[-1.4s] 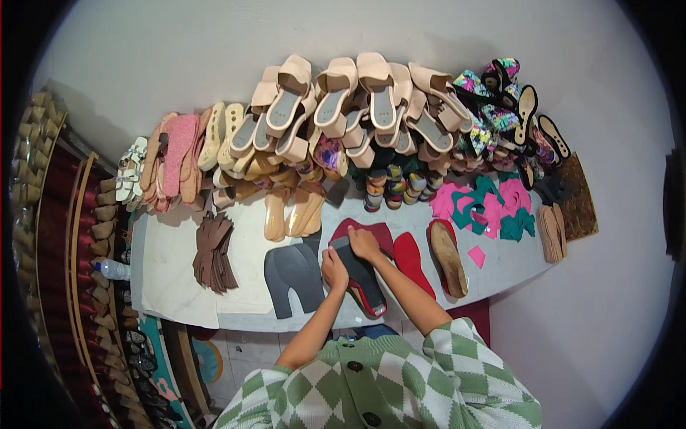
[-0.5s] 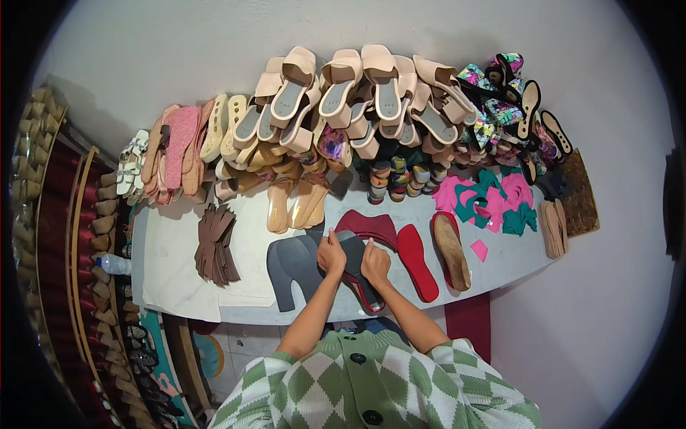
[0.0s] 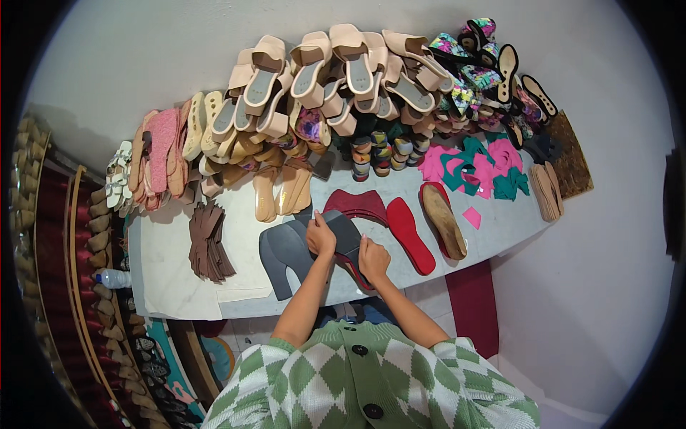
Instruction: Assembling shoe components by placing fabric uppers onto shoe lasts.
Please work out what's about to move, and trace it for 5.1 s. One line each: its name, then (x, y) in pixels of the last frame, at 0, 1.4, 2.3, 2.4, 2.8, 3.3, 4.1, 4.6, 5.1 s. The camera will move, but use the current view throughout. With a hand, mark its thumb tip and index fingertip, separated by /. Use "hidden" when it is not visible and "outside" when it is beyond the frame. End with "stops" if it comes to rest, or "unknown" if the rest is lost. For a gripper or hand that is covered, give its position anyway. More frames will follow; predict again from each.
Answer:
red sandal with maroon strap and black sole: (347, 247) (335, 253) (338, 252) (337, 255) (339, 254) (347, 244) (355, 242) (357, 243) (362, 241)
multicolored block heel with black tip: (362, 147) (362, 147) (362, 147) (362, 147) (362, 147) (362, 147) (362, 147) (365, 146) (399, 225)
left hand: (317, 211)/(321, 225) (301, 234)/(302, 242) (308, 234)/(315, 240) (305, 234)/(310, 239) (306, 248)/(307, 248) (332, 256)/(312, 220) (351, 261)/(349, 229) (352, 260)/(349, 228) (360, 256)/(351, 228)
right hand: (366, 237)/(366, 249) (361, 244)/(359, 254) (358, 271)/(369, 250) (356, 284)/(364, 255) (373, 273)/(366, 250) (382, 256)/(371, 235) (370, 177)/(375, 162) (360, 153)/(372, 137) (405, 238)/(401, 216)

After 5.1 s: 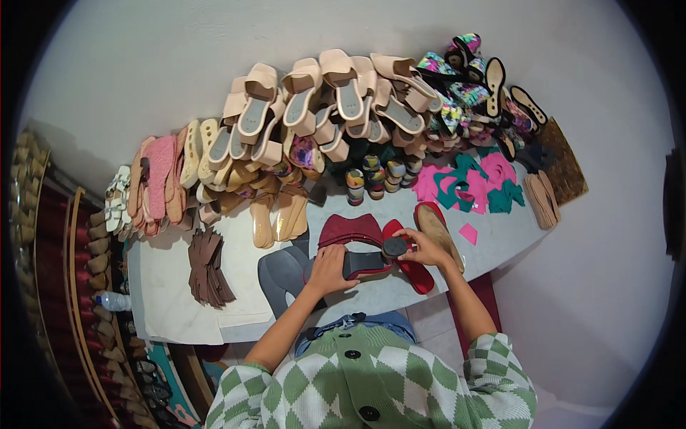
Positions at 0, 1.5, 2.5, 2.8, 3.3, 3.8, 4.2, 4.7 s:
red sandal with maroon strap and black sole: (358, 265) (361, 263) (362, 267) (362, 266) (357, 273) (354, 277) stops
multicolored block heel with black tip: (394, 248) (387, 257) (387, 263) (389, 264) (386, 266) (387, 270) stops
left hand: (357, 279)/(347, 253) (369, 272)/(365, 250) (370, 278)/(370, 257) (375, 279)/(371, 256) (382, 271)/(373, 261) (383, 275)/(375, 263) stops
right hand: (400, 260)/(396, 238) (393, 271)/(388, 248) (393, 277)/(389, 254) (394, 278)/(391, 255) (395, 271)/(391, 255) (390, 270)/(387, 268) (388, 270)/(386, 267) (386, 276)/(383, 267)

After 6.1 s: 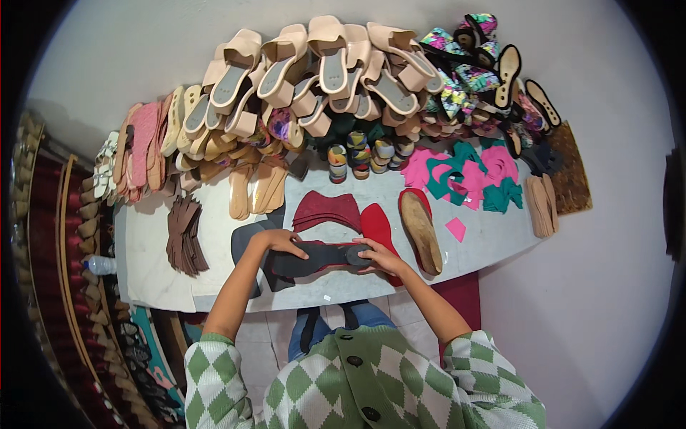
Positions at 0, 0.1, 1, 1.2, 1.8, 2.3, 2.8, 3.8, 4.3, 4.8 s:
red sandal with maroon strap and black sole: (319, 257) (319, 258) (330, 240) (330, 247) (332, 247) (330, 247) (330, 247) (318, 253) (327, 260) (326, 254)
wooden shoe last: hidden hidden (355, 234) (353, 241) (354, 241) (352, 241) (352, 241) (340, 252) (344, 257) (338, 250)
multicolored block heel with black tip: (358, 256) (358, 256) (366, 272) (363, 278) (364, 277) (362, 277) (362, 277) hidden hidden hidden
left hand: (305, 260)/(297, 243) (293, 261)/(286, 246) (306, 240)/(308, 226) (306, 240)/(311, 227) (325, 247)/(308, 227) (334, 244)/(310, 229) (336, 245)/(303, 233) (321, 253)/(291, 245) (325, 259)/(306, 236) (313, 262)/(318, 231)
right hand: (360, 254)/(355, 242) (359, 255)/(353, 243) (364, 284)/(375, 253) (361, 283)/(371, 261) (366, 283)/(368, 271) (365, 282)/(367, 271) (365, 281)/(366, 271) (358, 289)/(359, 283) (363, 288)/(369, 273) (345, 274)/(353, 254)

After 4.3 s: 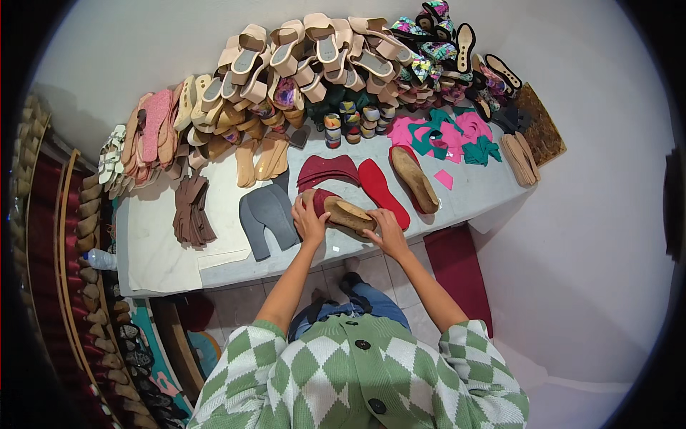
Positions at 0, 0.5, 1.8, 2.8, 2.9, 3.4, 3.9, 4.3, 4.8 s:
wooden shoe last: (345, 213) (338, 210) (335, 215) (343, 216) (348, 218) (383, 193) (376, 187) (383, 193) (383, 193)
left hand: (328, 216)/(309, 193) (316, 221)/(319, 188) (319, 219)/(299, 196) (318, 222)/(305, 211) (318, 221)/(305, 211) (316, 222)/(305, 211) (317, 222)/(305, 213) (301, 207)/(296, 199) (307, 204)/(298, 203)
right hand: (367, 232)/(371, 213) (349, 225)/(354, 205) (343, 229)/(343, 204) (362, 232)/(350, 206) (368, 233)/(356, 207) (395, 219)/(398, 190) (388, 205)/(391, 183) (368, 229)/(377, 221) (367, 229)/(370, 237)

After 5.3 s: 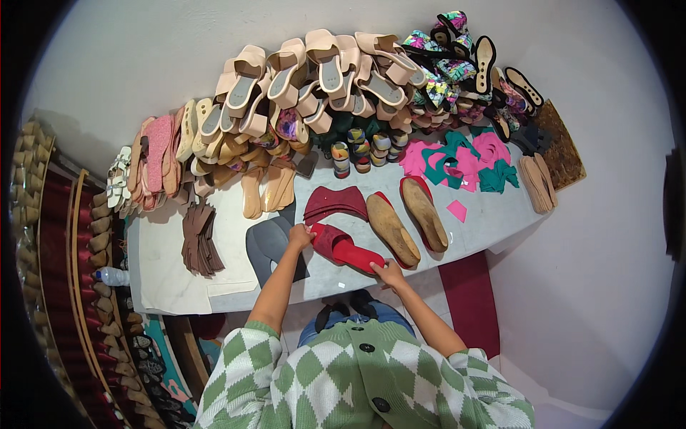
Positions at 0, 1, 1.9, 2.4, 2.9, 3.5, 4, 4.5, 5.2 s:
red sandal with maroon strap and black sole: (345, 249) (344, 250) (344, 247) (297, 266) (201, 334) (141, 355) (103, 345) (94, 362) (93, 365)
left hand: (315, 235)/(308, 234) (319, 235)/(309, 234) (311, 237)/(306, 235) (255, 273)/(259, 273) (175, 355)/(178, 351) (128, 369)/(129, 368) (92, 350)/(91, 350) unknown
right hand: (370, 264)/(381, 265) (373, 262)/(379, 263) (377, 255)/(375, 257) (328, 258)/(332, 260) (211, 326)/(217, 324) (140, 355)/(149, 352) (104, 348)/(111, 346) (98, 368)/(106, 362) (95, 372)/(103, 363)

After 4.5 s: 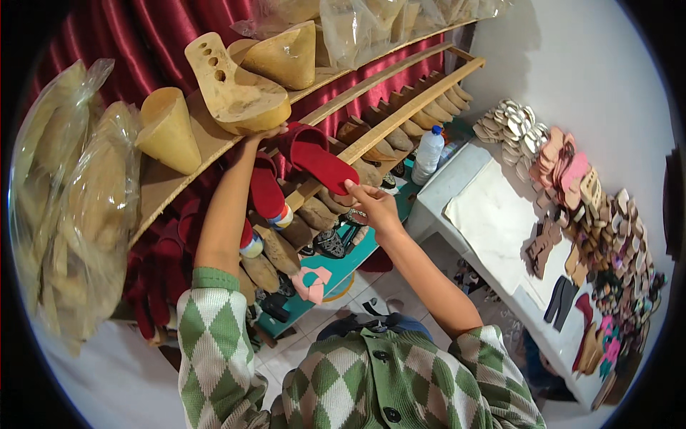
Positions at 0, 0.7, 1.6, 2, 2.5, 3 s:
red sandal with maroon strap and black sole: (316, 161) (299, 157) (311, 154) (304, 165) hidden hidden
right hand: (349, 185)/(354, 194) (318, 175)/(336, 184) (332, 176)/(342, 180) (462, 253)/(476, 232) (520, 369)/(527, 362) (547, 389)/(556, 388)

